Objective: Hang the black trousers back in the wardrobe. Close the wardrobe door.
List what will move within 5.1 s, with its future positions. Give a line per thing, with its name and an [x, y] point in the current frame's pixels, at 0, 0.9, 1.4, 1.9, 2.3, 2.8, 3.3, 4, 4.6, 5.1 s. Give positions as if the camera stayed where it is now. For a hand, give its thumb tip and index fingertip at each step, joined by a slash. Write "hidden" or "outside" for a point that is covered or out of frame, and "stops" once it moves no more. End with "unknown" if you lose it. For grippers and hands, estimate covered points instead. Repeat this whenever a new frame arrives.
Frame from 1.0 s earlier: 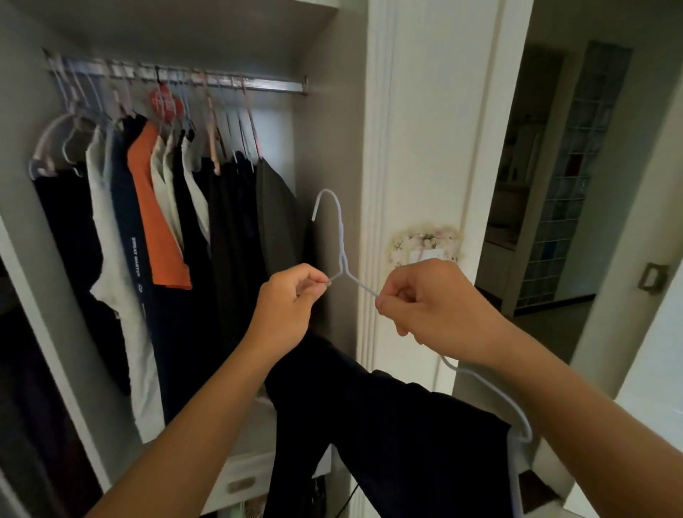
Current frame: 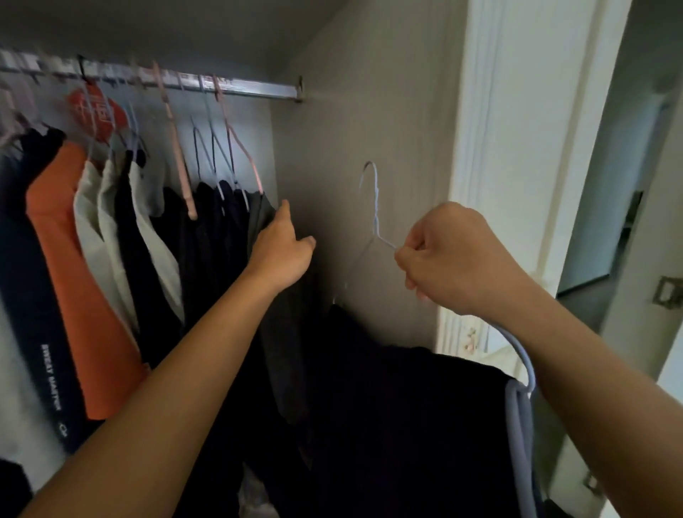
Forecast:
black trousers on a wire hanger: [416, 422] [285, 255] [289, 261] [291, 291] [248, 325] stops
left hand: [312, 236]/[283, 195] [275, 204]/[247, 164] [272, 200]/[265, 166] [267, 219]/[267, 195] [239, 274]/[241, 265] [204, 390]/[195, 366] outside unknown
right hand: [416, 253]/[419, 276] [293, 106]/[293, 104] [269, 121]/[269, 122] [271, 150]/[275, 169] [289, 198]/[308, 206] [261, 339]/[283, 334] outside unknown

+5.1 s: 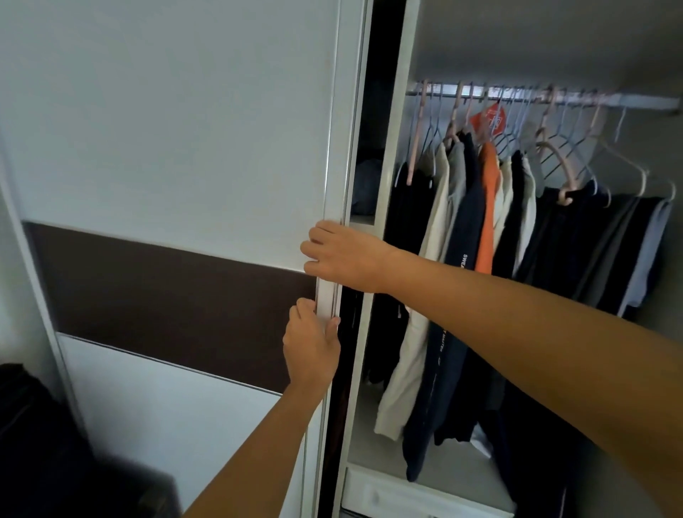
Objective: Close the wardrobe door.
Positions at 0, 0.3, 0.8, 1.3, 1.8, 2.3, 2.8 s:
white sliding wardrobe door with brown stripe: [181, 246] [230, 253] [345, 265] [443, 277] [477, 287] [509, 292] [517, 294]
left hand: [337, 313]/[318, 310] [387, 325]/[366, 320] [521, 354]/[490, 335] [657, 385]/[610, 345] outside outside outside
right hand: [339, 263]/[322, 261] [392, 270]/[375, 273] [535, 301]/[511, 302] [677, 340]/[646, 328] outside outside outside

